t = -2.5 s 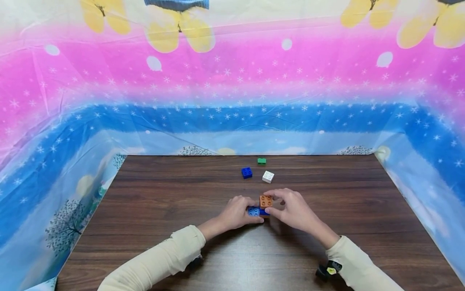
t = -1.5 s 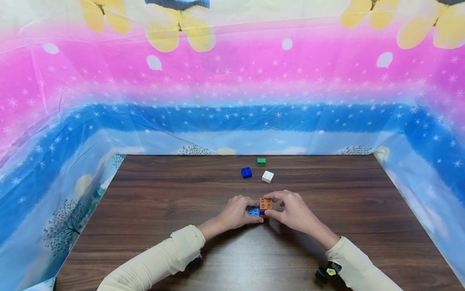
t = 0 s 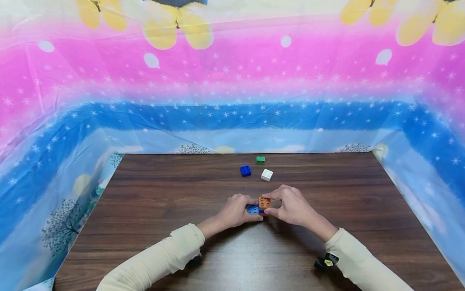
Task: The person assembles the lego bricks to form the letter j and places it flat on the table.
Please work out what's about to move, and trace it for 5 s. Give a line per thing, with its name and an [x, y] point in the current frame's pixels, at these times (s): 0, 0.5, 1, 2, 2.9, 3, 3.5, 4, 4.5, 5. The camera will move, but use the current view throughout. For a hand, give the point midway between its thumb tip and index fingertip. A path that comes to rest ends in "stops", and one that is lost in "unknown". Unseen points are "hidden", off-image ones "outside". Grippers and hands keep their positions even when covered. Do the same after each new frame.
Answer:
right hand: [258, 201] [257, 201] [258, 199] [262, 174] [260, 172] [260, 172] [260, 173] [262, 174] [261, 176] [260, 182]

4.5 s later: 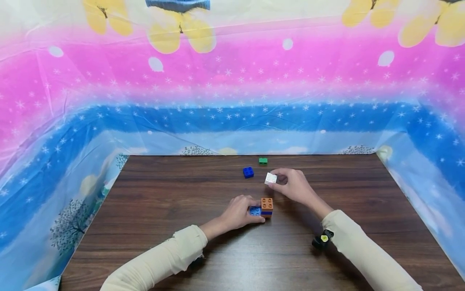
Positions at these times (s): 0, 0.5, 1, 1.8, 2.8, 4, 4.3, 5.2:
white square lego brick: [271, 179] [270, 183] [269, 193] [269, 199] stops
right hand: [264, 177] [262, 183] [262, 190] [260, 197] [259, 198] [260, 199] [259, 199] [263, 183]

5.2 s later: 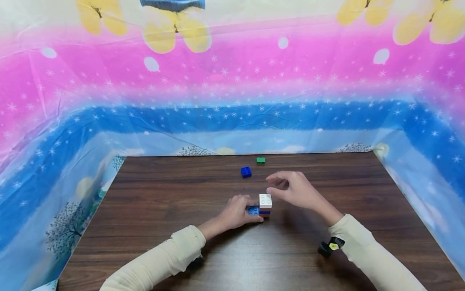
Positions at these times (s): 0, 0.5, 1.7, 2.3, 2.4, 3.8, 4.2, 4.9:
dark blue square lego brick: [246, 171] [246, 171] [246, 172] [246, 172] [246, 172] [250, 162] [254, 165] [258, 175]
right hand: [260, 183] [257, 174] [242, 168] [240, 169] [240, 170] [243, 162] [247, 165] [251, 175]

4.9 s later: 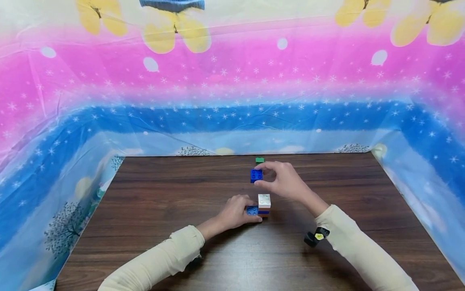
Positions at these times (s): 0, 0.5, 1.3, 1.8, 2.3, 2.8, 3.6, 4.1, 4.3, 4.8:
dark blue square lego brick: [256, 175] [262, 185] [265, 195] stops
left hand: [255, 209] [256, 209] [256, 209] [256, 208] [256, 208] [256, 208] [255, 208] [254, 210] [251, 208] [241, 207]
right hand: [250, 175] [254, 183] [258, 193] [257, 194] stops

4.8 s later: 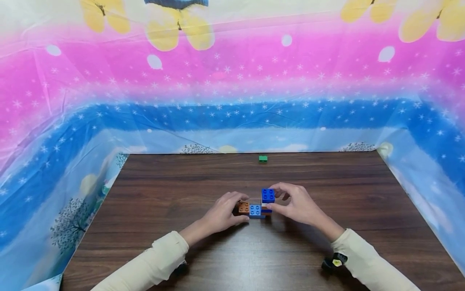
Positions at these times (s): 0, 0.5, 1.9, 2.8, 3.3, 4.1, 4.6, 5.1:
orange square lego brick: [267, 209] [268, 207] [268, 184] stops
white square lego brick: [265, 205] [268, 203] [267, 178] stops
dark blue square lego brick: [268, 196] [270, 194] [268, 171] [266, 172] stops
light blue, orange and dark blue lego assembly: [255, 211] [257, 211] [258, 201] stops
left hand: [244, 205] [245, 206] [245, 194] [244, 191] [244, 192] [249, 194] stops
right hand: [261, 196] [263, 194] [262, 170] [261, 172] [261, 174] [261, 155] [257, 158] [259, 163]

